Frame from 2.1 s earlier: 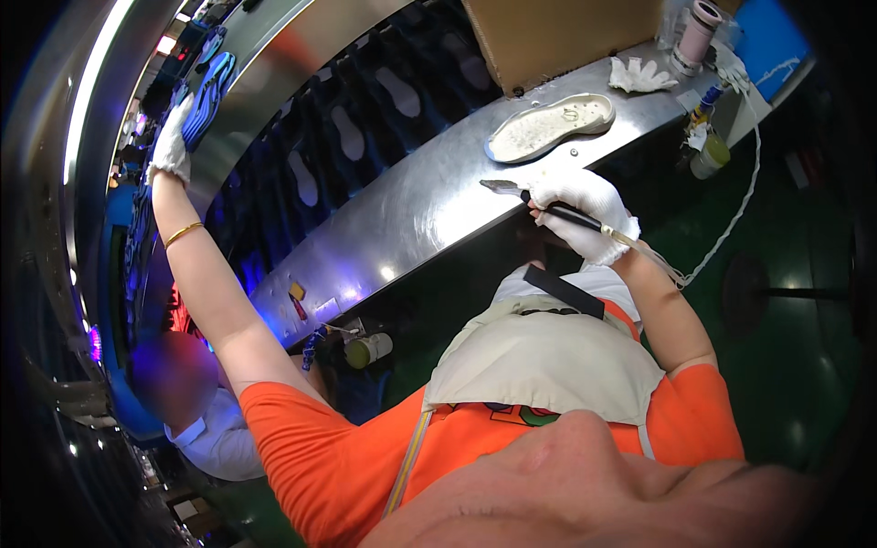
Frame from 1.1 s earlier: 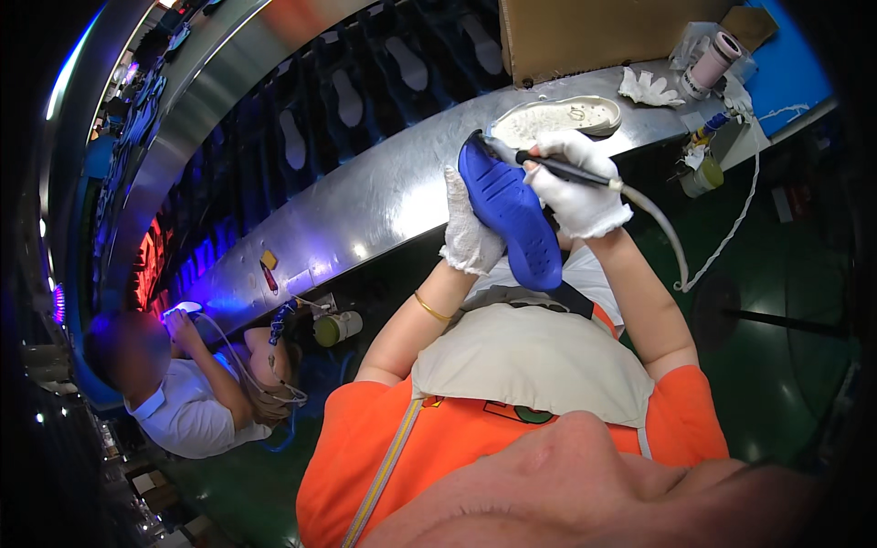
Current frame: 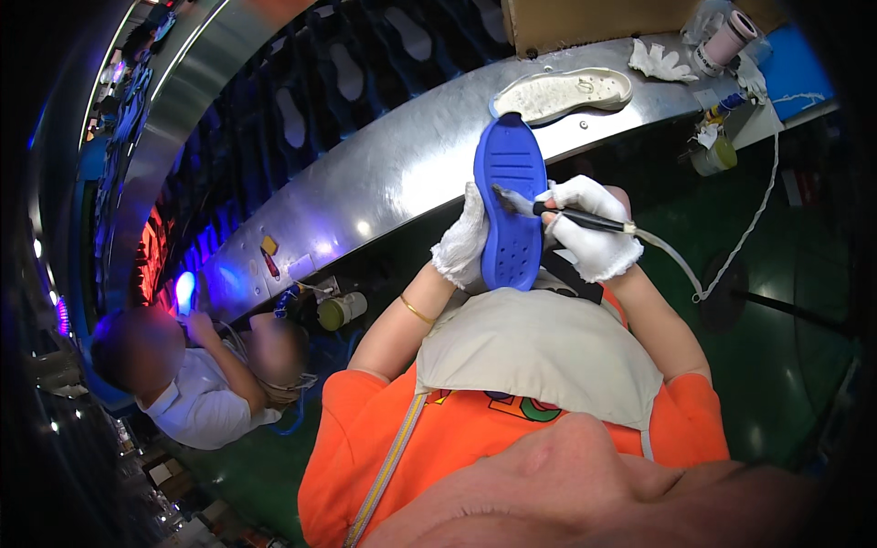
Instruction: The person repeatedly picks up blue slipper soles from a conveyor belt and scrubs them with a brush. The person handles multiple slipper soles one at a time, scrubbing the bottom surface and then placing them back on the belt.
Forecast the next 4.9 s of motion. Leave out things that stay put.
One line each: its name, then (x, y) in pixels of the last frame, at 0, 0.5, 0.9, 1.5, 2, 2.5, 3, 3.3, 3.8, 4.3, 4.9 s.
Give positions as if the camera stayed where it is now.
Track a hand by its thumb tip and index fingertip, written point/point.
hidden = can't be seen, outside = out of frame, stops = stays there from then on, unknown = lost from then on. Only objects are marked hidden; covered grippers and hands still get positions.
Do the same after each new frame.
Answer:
black-handled brush with hose: (562, 214) (536, 208) (545, 178) (535, 184) (538, 166) (545, 149) (554, 147) (555, 140) (538, 190) (555, 161) (536, 193)
blue slipper sole: (511, 203) (453, 130) (419, 110) (475, 98) (479, 116) (467, 114) (448, 146) (505, 172) (487, 146) (475, 134) (473, 95)
left hand: (460, 176)/(525, 178) (397, 138)/(482, 103) (353, 141)/(451, 77) (420, 97)/(496, 91) (462, 67)/(497, 91) (453, 68)/(482, 89) (417, 115)/(466, 107) (457, 135)/(514, 126) (431, 122)/(496, 110) (411, 124)/(471, 98) (408, 117)/(477, 85)
right hand: (549, 217)/(552, 209) (519, 209)/(524, 198) (523, 183)/(525, 176) (520, 202)/(514, 189) (526, 182)/(518, 173) (535, 164)/(529, 154) (538, 155)/(540, 140) (532, 148)/(533, 131) (520, 195)/(518, 174) (539, 172)/(535, 158) (518, 201)/(520, 186)

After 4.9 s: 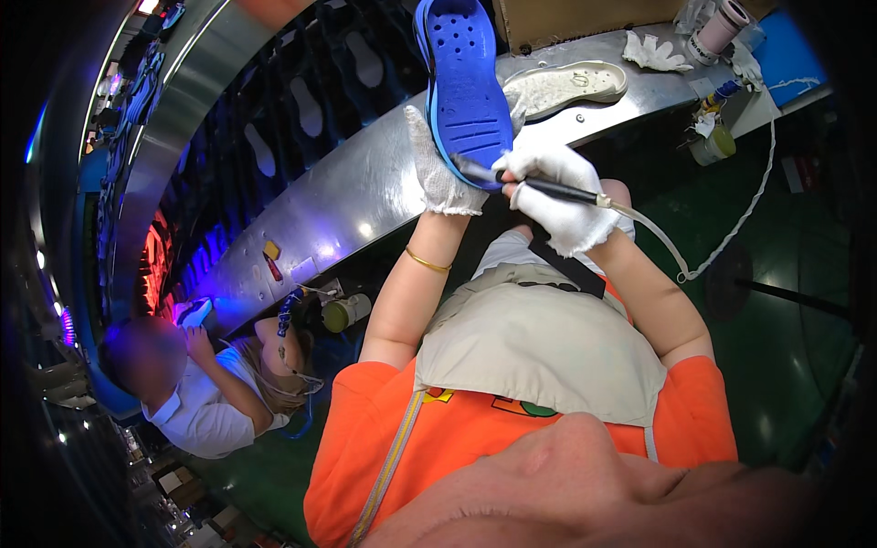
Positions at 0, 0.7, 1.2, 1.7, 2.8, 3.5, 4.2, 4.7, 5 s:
black-handled brush with hose: (532, 184) (538, 191) (528, 172) (552, 158) (520, 184) (542, 124) (534, 127) (598, 131) (574, 138)
blue slipper sole: (465, 90) (460, 82) (511, 108) (511, 139) (479, 112) (493, 132) (466, 117) outside hidden
left hand: (401, 115)/(468, 81) (392, 84)/(469, 62) (462, 81)/(501, 94) (485, 95)/(510, 115) (442, 121)/(474, 102) (449, 132)/(491, 114) (422, 108)/(467, 96) outside outside
right hand: (514, 193)/(515, 178) (526, 196)/(522, 186) (516, 188)/(512, 178) (543, 182)/(534, 169) (505, 182)/(501, 174) (518, 120)/(519, 110) (530, 132)/(522, 125) (578, 140)/(588, 131) (559, 148)/(564, 138)

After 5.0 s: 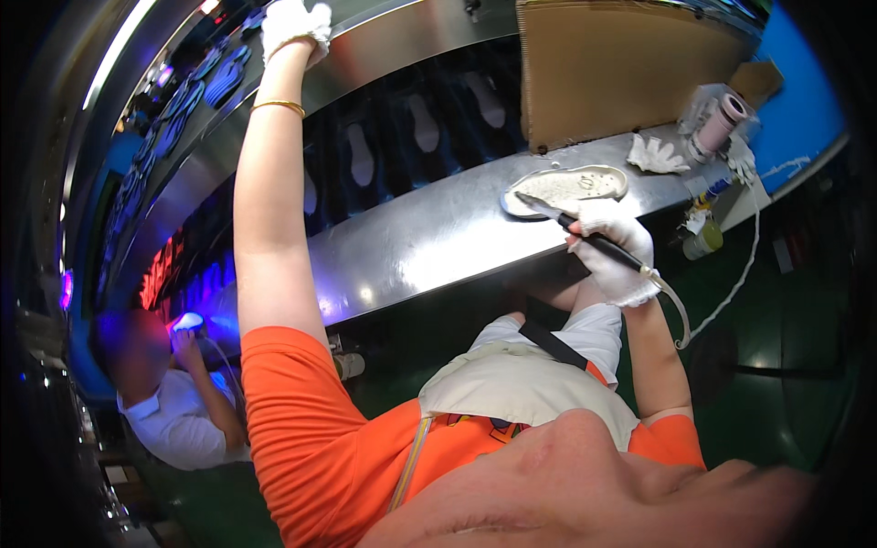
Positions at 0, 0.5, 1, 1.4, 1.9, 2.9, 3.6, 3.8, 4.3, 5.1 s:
black-handled brush with hose: (586, 233) (567, 241) (575, 236) (586, 238) (556, 233) (546, 240) (565, 284) (551, 301) (543, 267) (528, 282)
blue slipper sole: (223, 82) (249, 65) (249, 98) (401, 234) (511, 287) (499, 272) (504, 297) (506, 284) (472, 240) (436, 219)
left hand: (318, 4)/outside (248, 69)/(227, 85) (259, 57)/(249, 50) (381, 180)/(447, 170) (464, 230)/(519, 222) (455, 234)/(502, 219) (471, 265)/(521, 268) (469, 261)/(519, 262) (415, 229)/(496, 204) (371, 230)/(469, 176)
right hand: (573, 241)/(579, 232) (555, 247)/(556, 238) (568, 245)/(574, 217) (576, 241)/(581, 215) (541, 241)/(543, 226) (531, 247)/(535, 230) (548, 290)/(553, 282) (536, 300)/(542, 294) (527, 275)/(530, 269) (514, 285)/(517, 277)

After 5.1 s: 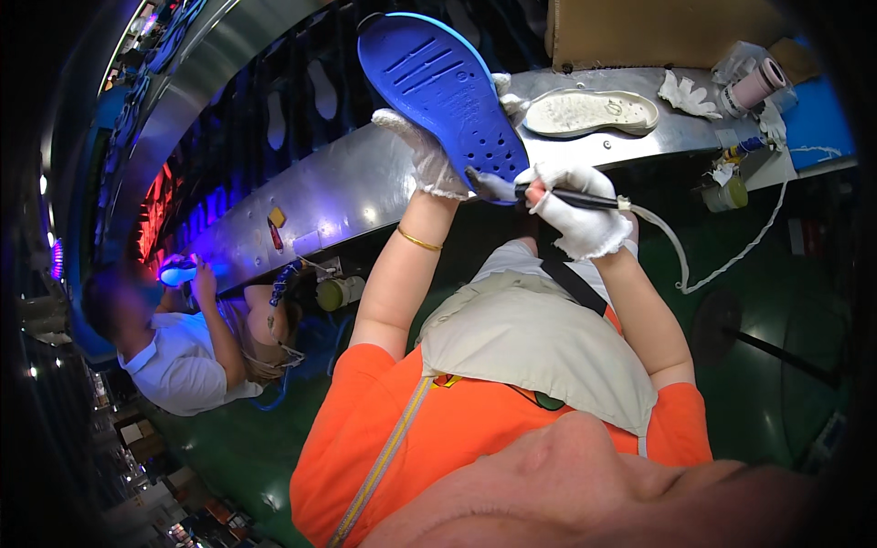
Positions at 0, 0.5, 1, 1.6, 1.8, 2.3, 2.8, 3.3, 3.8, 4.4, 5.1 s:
black-handled brush with hose: (548, 196) (557, 196) (553, 174) (571, 163) (578, 153) (559, 166) (554, 188) (568, 166) (551, 194) (550, 196) (558, 186)
blue slipper sole: (447, 104) (501, 103) (503, 120) (478, 100) (435, 115) (520, 173) (496, 147) (494, 131) (492, 102) (496, 94) (539, 142)
left hand: (366, 128)/(485, 71) (432, 85)/(518, 75) (491, 64)/(526, 104) (443, 54)/(490, 70) (392, 71)/(460, 63) (479, 132)/(533, 132) (443, 121)/(508, 112) (433, 126)/(497, 109) (429, 119)/(494, 95) (428, 88)/(505, 78) (518, 101)/(542, 123)
right hand: (532, 199)/(536, 190) (549, 209)/(545, 196) (543, 194)/(542, 182) (561, 176)/(557, 162) (566, 163)/(564, 145) (545, 167)/(547, 147) (532, 197)/(535, 178) (552, 173)/(550, 159) (535, 201)/(534, 189) (535, 205)/(535, 200) (547, 203)/(535, 195)

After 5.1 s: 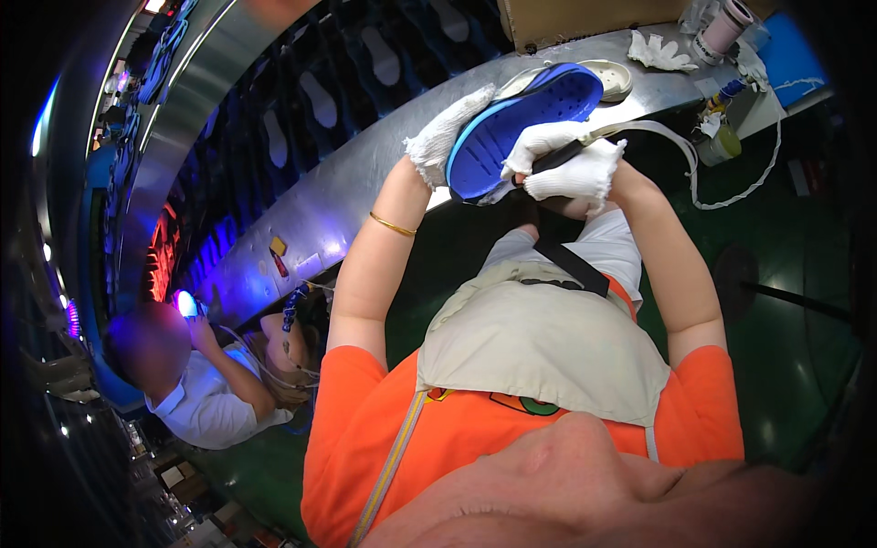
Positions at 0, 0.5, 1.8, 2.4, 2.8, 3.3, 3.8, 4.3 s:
black-handled brush with hose: (540, 166) (558, 151) (514, 172) (558, 82) (542, 116) (593, 108) (584, 119) (551, 136)
blue slipper sole: (515, 126) (514, 140) (475, 108) (497, 123) (479, 113) outside hidden hidden
left hand: (486, 90)/(516, 107) (501, 99)/(525, 122) (460, 121)/(479, 102) (451, 114)/(510, 102) (429, 103)/(490, 95) unknown
right hand: (532, 184)/(519, 178) (549, 171)/(535, 160) (501, 183)/(498, 172) (541, 76)/(542, 68) (539, 124)/(530, 115) (584, 124)/(581, 100) (572, 132)/(575, 116) (535, 149)/(534, 135)

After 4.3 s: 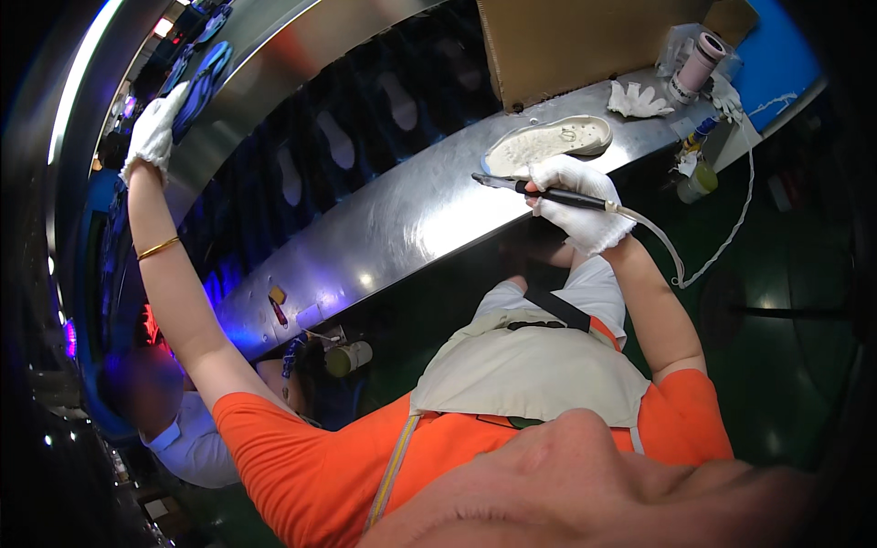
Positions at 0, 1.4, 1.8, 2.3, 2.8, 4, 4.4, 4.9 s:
black-handled brush with hose: (548, 193) (525, 225) (543, 202) (522, 244) (541, 269) (512, 241) (511, 236) (518, 234)
blue slipper sole: (203, 85) (493, 243) (496, 245) (491, 243) (489, 262) (424, 167) (464, 169) (456, 181)
left hand: (182, 82)/(178, 107) (413, 207)/(481, 183) (431, 218)/(482, 184) (428, 213)/(483, 191) (426, 229)/(502, 224) (363, 203)/(451, 144) (416, 152)/(473, 152) (441, 138)/(475, 153)
right hand: (535, 205)/(534, 193) (525, 233)/(521, 226) (523, 208)/(524, 191) (509, 251)/(509, 237) (529, 278)/(532, 267) (502, 251)/(500, 239) (502, 250)/(496, 239) (510, 250)/(503, 241)

